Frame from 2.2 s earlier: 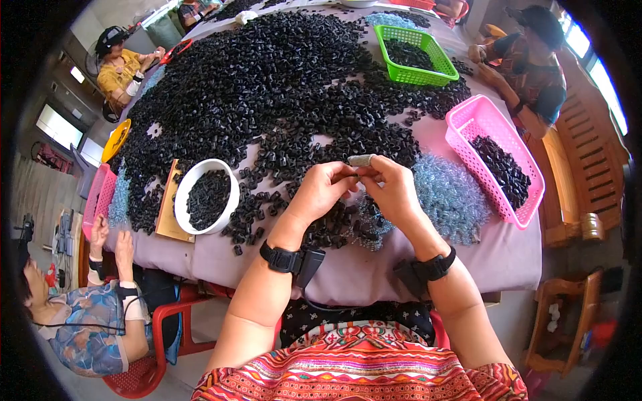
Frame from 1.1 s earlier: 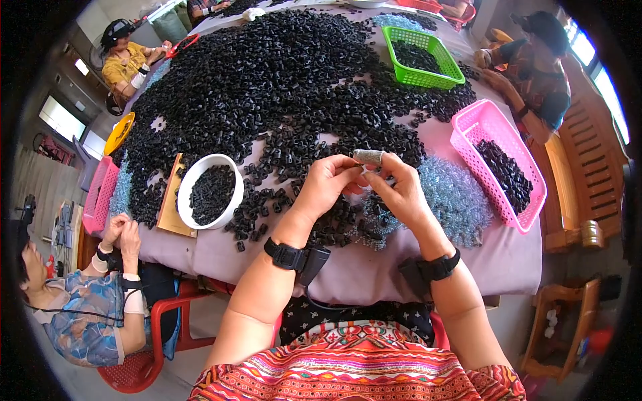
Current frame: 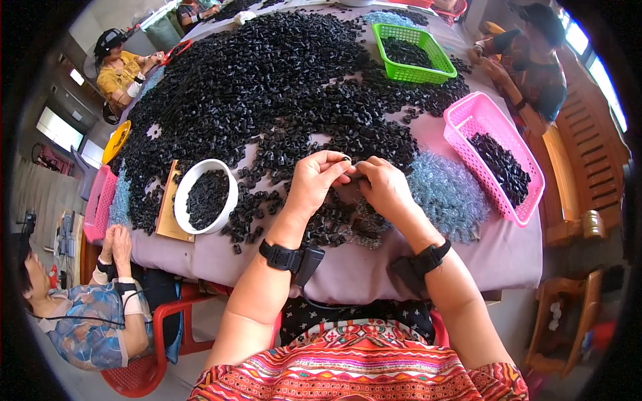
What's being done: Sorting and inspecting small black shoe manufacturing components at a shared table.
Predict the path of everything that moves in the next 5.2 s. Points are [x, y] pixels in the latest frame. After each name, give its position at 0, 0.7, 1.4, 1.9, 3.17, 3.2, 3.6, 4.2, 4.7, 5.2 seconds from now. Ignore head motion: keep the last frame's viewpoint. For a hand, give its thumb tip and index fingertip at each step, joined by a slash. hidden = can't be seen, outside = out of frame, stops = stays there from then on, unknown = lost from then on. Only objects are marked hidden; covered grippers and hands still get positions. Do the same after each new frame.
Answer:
small black plastic clip: [347, 159] [359, 175] [358, 173] [362, 174] [363, 173] [363, 173] [359, 168] hidden hidden hidden
left hand: [346, 163]/[348, 158] [355, 181]/[357, 175] [355, 176]/[358, 175] [358, 168]/[362, 169] [359, 170]/[364, 180] [359, 171]/[362, 182] [348, 161]/[353, 173] [329, 176]/[326, 162] [335, 179]/[333, 169] [341, 183]/[342, 175]
right hand: [363, 182]/[360, 172] [368, 176]/[365, 164] [363, 175]/[366, 169] [352, 185]/[364, 170] [354, 183]/[366, 172] [354, 182]/[367, 172] [356, 177]/[367, 168] [437, 130]/[432, 123] [369, 187]/[370, 181] [371, 187]/[373, 180]

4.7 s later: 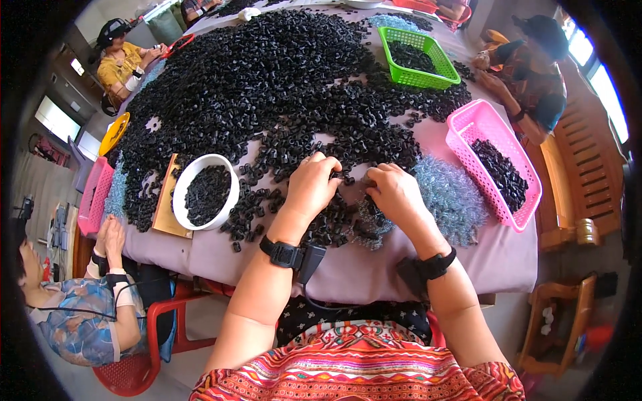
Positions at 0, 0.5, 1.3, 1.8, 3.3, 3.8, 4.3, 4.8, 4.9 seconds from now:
small black plastic clip: [336, 174] [344, 180] [354, 166] [360, 176] stops
left hand: [337, 179]/[335, 169] [342, 184]/[344, 175] [349, 167]/[356, 157] [359, 183]/[360, 173] [360, 175]/[365, 174] [361, 175]/[366, 177] [360, 174]/[363, 175] [364, 181]/[364, 180] [366, 183]/[366, 180]
right hand: [371, 188]/[371, 182] [372, 188]/[374, 182] [374, 171]/[371, 165] [367, 168]/[367, 162] [374, 164]/[371, 157] [369, 166]/[367, 159] [369, 171]/[371, 169] [366, 171]/[368, 166] [365, 173]/[366, 167]

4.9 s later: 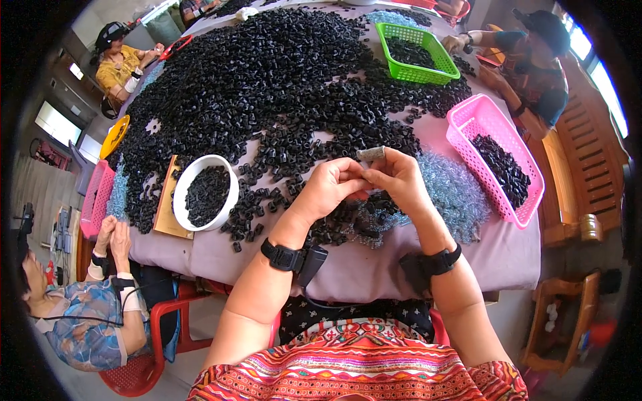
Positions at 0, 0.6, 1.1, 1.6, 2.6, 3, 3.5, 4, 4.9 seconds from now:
small black plastic clip: [363, 176] [350, 158] [357, 167] [365, 171] [364, 170] [365, 170] [365, 172] [364, 175] [364, 167]
left hand: [365, 180]/[366, 177] [349, 161]/[348, 156] [356, 169]/[355, 165] [364, 176]/[365, 172] [362, 175]/[364, 173] [362, 172]/[366, 172] [362, 169]/[367, 171] [358, 169]/[364, 169] [349, 160]/[350, 164]
right hand: [365, 170]/[366, 165] [372, 188]/[371, 183] [379, 158]/[378, 141] [370, 164]/[369, 151] [370, 164]/[369, 154] [371, 164]/[371, 152] [368, 164]/[368, 156] [350, 186]/[357, 156] [355, 176]/[372, 168]

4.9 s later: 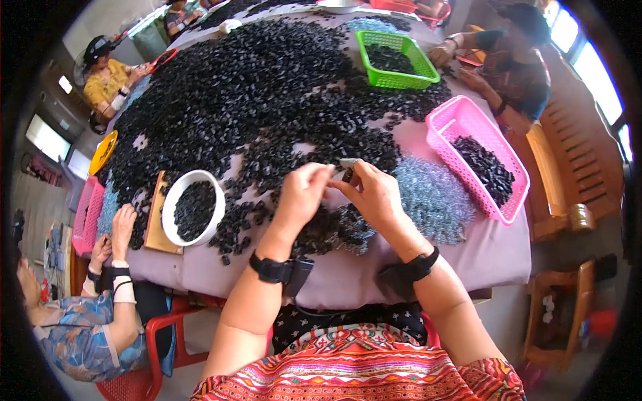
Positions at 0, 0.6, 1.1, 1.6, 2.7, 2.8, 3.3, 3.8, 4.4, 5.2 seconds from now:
small black plastic clip: hidden hidden hidden hidden [321, 184] [320, 185] [322, 179] [335, 184] [338, 177] [342, 181]
left hand: [331, 169]/[332, 173] [316, 187]/[311, 169] [322, 188]/[321, 168] [319, 183]/[319, 178] [326, 189]/[325, 180] [326, 188]/[324, 180] [329, 181]/[326, 175] [337, 190]/[338, 180] [336, 180]/[337, 173] [339, 180]/[342, 175]
right hand: [337, 185]/[354, 176] [423, 133]/[428, 116] [371, 190]/[372, 178] [362, 175]/[365, 169] [365, 174]/[364, 169] [365, 175]/[364, 169] [371, 189]/[369, 183] [357, 185]/[358, 177] [349, 187]/[346, 172] [349, 184]/[345, 169]

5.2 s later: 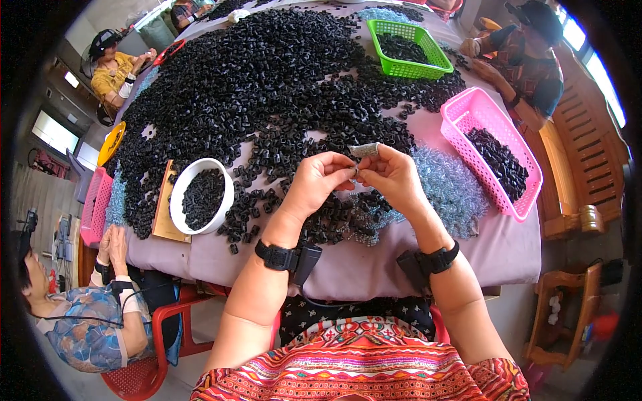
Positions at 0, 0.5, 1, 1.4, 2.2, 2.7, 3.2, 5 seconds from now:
small black plastic clip: [355, 169] [360, 179] [328, 143] [322, 142] [321, 142] [351, 164] [351, 161] hidden
left hand: [352, 168]/[354, 164] [360, 179]/[365, 178] [327, 145]/[330, 145] [321, 143]/[323, 142] [319, 144]/[320, 144] [351, 168]/[354, 168] [348, 163]/[355, 165] [332, 172]/[328, 175]
right hand: [362, 173]/[358, 158] [361, 180]/[357, 163] [349, 185]/[348, 175] [340, 193]/[338, 179] [351, 189]/[349, 178] [357, 163]/[357, 160] [356, 162]/[354, 158] [405, 134]/[401, 121]

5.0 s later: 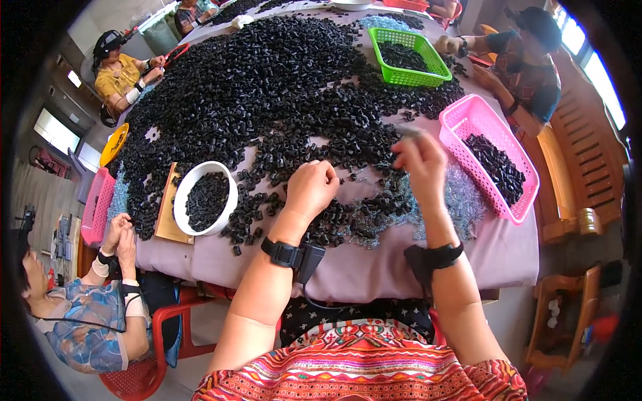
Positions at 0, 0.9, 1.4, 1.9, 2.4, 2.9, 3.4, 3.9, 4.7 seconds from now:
small black plastic piece: hidden hidden hidden hidden hidden [346, 172] [345, 173] [337, 166] [223, 174]
left hand: [332, 177]/[329, 180] [337, 186]/[334, 179] [310, 147]/[309, 144] [191, 161]/[183, 161] [243, 137]/[243, 131] [345, 173]/[349, 167] [342, 171]/[342, 168] [336, 167]/[333, 163] [232, 175]/[222, 162]
right hand: [404, 140]/[400, 128] [360, 177]/[360, 169] [365, 175]/[364, 168] [363, 176]/[367, 175] [381, 159]/[380, 153] [367, 185]/[361, 173] [370, 178]/[366, 169] [369, 172]/[364, 163] [375, 167]/[374, 158]

